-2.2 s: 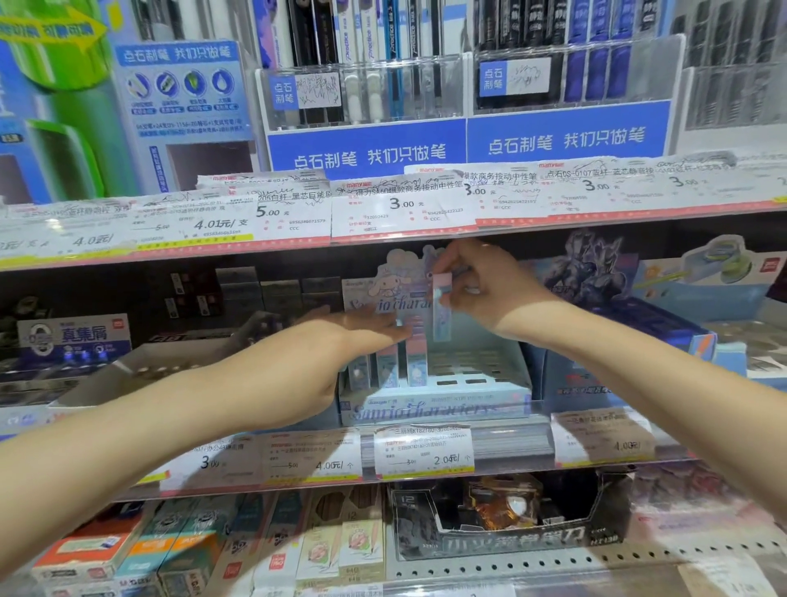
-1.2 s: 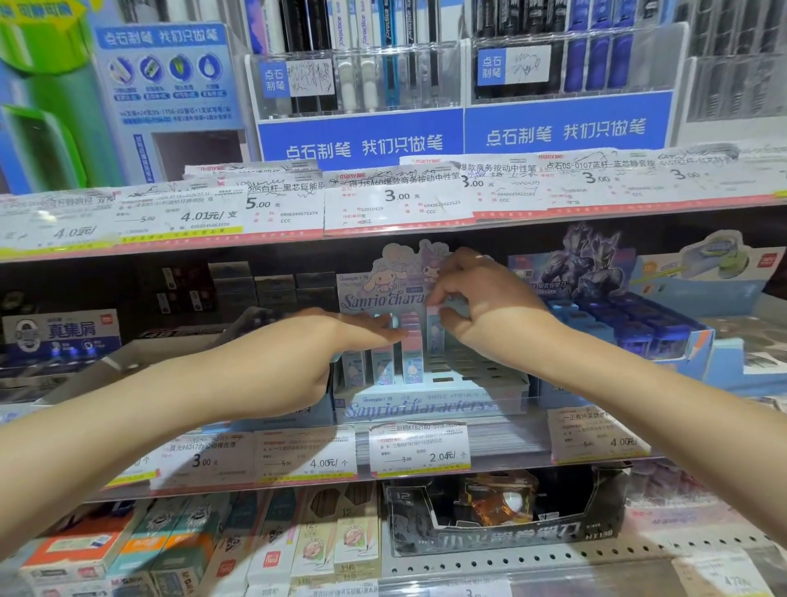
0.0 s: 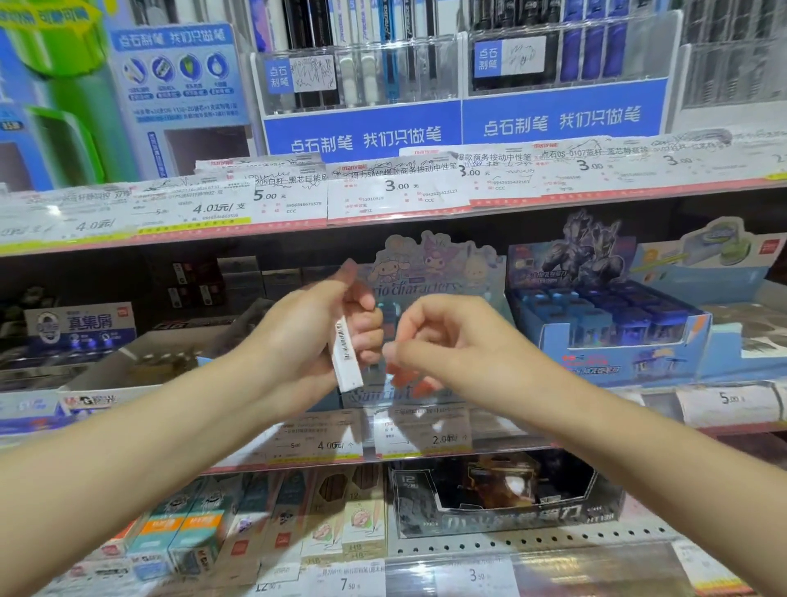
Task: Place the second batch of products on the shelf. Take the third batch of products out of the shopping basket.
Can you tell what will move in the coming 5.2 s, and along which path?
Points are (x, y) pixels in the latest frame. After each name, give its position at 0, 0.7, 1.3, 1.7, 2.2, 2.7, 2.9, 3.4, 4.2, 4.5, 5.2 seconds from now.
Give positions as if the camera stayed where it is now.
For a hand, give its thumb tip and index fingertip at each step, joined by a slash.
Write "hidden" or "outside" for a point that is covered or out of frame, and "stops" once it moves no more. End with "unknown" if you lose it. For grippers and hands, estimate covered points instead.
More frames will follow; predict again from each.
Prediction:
purple eraser with teal tip: (346, 354) (401, 312) (446, 299) (436, 317) (438, 332) (438, 327) (438, 327) (438, 327) hidden hidden hidden
left hand: (357, 259)/(367, 307) (401, 310)/(406, 309) (378, 371)/(423, 308) (363, 370)/(437, 317) (358, 362)/(441, 313) (403, 347)/(423, 324) (416, 390)/(405, 377) outside outside outside outside
right hand: (376, 352)/(394, 353) (411, 335)/(407, 327) (446, 294)/(428, 264) (434, 314)/(415, 288) (455, 302)/(418, 306) (466, 306)/(442, 277) (481, 356)/(462, 332) outside outside outside outside

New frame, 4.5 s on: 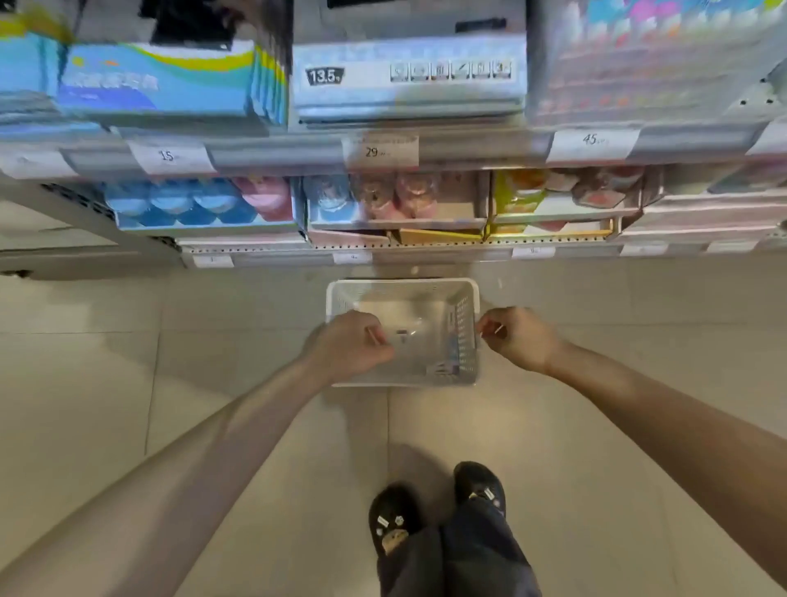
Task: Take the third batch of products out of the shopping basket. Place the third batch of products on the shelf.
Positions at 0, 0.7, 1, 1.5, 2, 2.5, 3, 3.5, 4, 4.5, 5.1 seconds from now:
blue eraser with pink tip: hidden (449, 351) (449, 351) (449, 351) (449, 351) (449, 351) (449, 358) (410, 330) (410, 301) hidden hidden
blue eraser with pink tip: hidden hidden hidden hidden hidden hidden hidden (427, 322) (479, 287) hidden hidden
pink eraser with lavender tip: hidden (440, 363) (440, 363) (440, 363) (438, 363) (422, 365) (405, 355) (389, 329) (294, 255) hidden hidden
pink eraser with lavender tip: hidden (440, 368) (440, 368) (440, 368) (439, 367) (421, 369) (401, 361) (387, 335) (286, 278) hidden hidden
left hand: (398, 348)/(389, 350) (428, 363)/(427, 352) (437, 366)/(437, 357) (446, 374)/(442, 371) (436, 371)/(432, 371) (417, 372)/(414, 370) (396, 359)/(394, 365) (394, 336)/(382, 333) (356, 295)/(336, 289) unknown
right hand: (487, 332)/(474, 333) (441, 325)/(436, 323) (451, 324)/(444, 322) (447, 322)/(437, 320) (458, 329)/(448, 324) (451, 339)/(449, 340) (442, 343)/(443, 344) (421, 329)/(422, 324) (419, 313)/(426, 313) unknown

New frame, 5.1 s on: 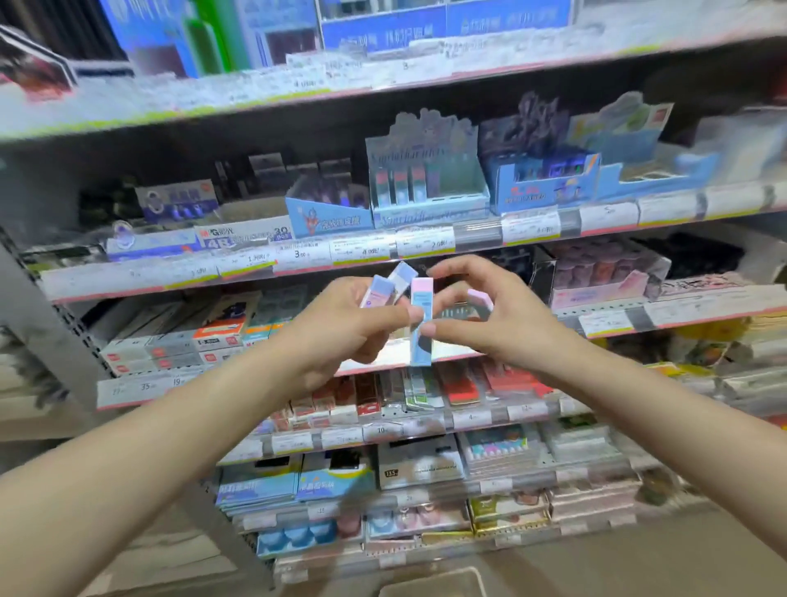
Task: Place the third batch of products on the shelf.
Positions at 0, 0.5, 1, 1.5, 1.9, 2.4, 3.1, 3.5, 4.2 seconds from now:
blue eraser with pink tip: (422, 321) (448, 259) (487, 173) (451, 162) (442, 168) (437, 173) (436, 182) (438, 178) hidden
blue eraser with pink tip: (480, 300) (501, 239) (518, 161) (471, 153) (461, 156) (452, 154) (450, 166) (455, 146) (454, 169)
pink eraser with lavender tip: (398, 282) (416, 224) (426, 221) (416, 219) (414, 247) (414, 247) (413, 247) (418, 221) (424, 171)
pink eraser with lavender tip: (375, 298) (390, 239) (415, 225) (405, 220) (401, 245) (401, 245) (402, 246) (407, 223) (412, 177)
left hand: (418, 316)/(399, 321) (433, 240)/(443, 270) (424, 227)/(411, 231) (408, 211)/(402, 213) (386, 245)/(397, 239) (385, 248)/(397, 238) (383, 249)/(396, 240) (401, 225)/(404, 216) (455, 175)/(449, 192)
right hand: (417, 330)/(422, 281) (441, 255)/(434, 217) (482, 176)/(497, 159) (451, 158)/(439, 144) (443, 160)/(428, 147) (434, 164)/(420, 151) (434, 175)/(435, 173) (436, 164)/(426, 146) (447, 150)/(446, 140)

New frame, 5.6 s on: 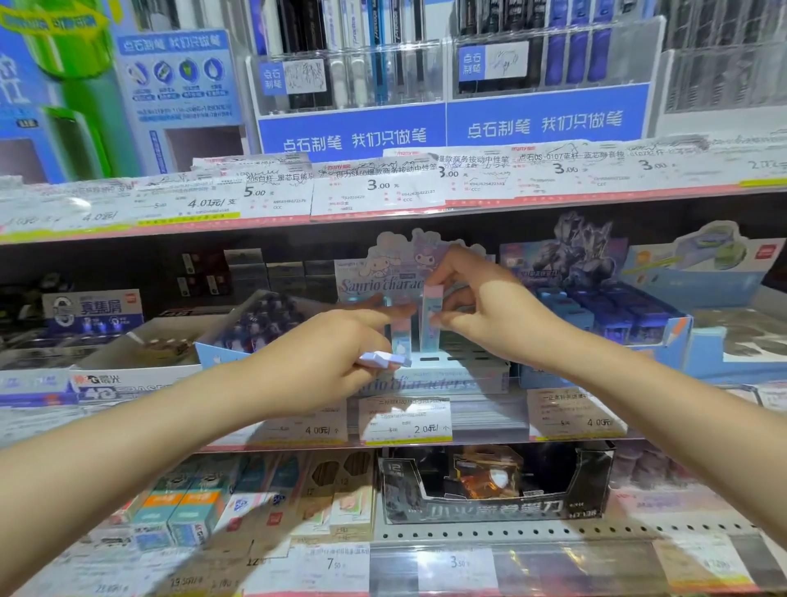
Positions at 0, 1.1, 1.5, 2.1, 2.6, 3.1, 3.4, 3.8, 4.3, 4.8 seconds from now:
pink eraser with lavender tip: (392, 358) (406, 312) (408, 321) (417, 312) (441, 310) (428, 323) (429, 333) stops
pink eraser with lavender tip: (373, 359) (382, 328) (358, 345) (371, 327) (369, 348) (365, 348) (362, 342) (361, 341) (387, 308) (420, 350)
left hand: (377, 360)/(363, 376) (427, 332)/(422, 370) (415, 310)/(444, 353) (425, 319)/(411, 345) (358, 346)/(404, 305) (356, 341)/(411, 304) (348, 338)/(413, 310) (347, 339)/(412, 312) (422, 313)/(410, 354) (421, 359)/(421, 353)
right hand: (431, 313)/(429, 286) (421, 298)/(400, 285) (431, 296)/(416, 287) (415, 304)/(416, 275) (440, 293)/(429, 266) (422, 306)/(412, 294) (425, 325)/(416, 309) (466, 311)/(413, 314) (403, 273)/(386, 261) (424, 312)/(416, 304)

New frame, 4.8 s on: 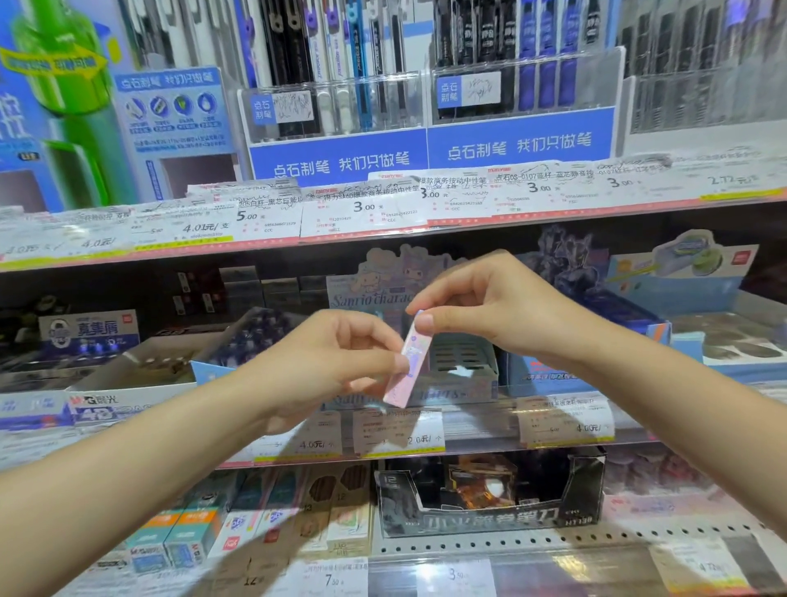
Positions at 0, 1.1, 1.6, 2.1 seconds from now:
pink eraser with lavender tip: (408, 362) (448, 338) (446, 348) (447, 347)
left hand: (411, 371)/(411, 365) (381, 385)/(426, 323) (376, 380)/(425, 320) (408, 345)/(426, 326)
right hand: (412, 325)/(404, 318) (437, 335)/(442, 311) (439, 340)/(436, 333) (463, 322)/(437, 300)

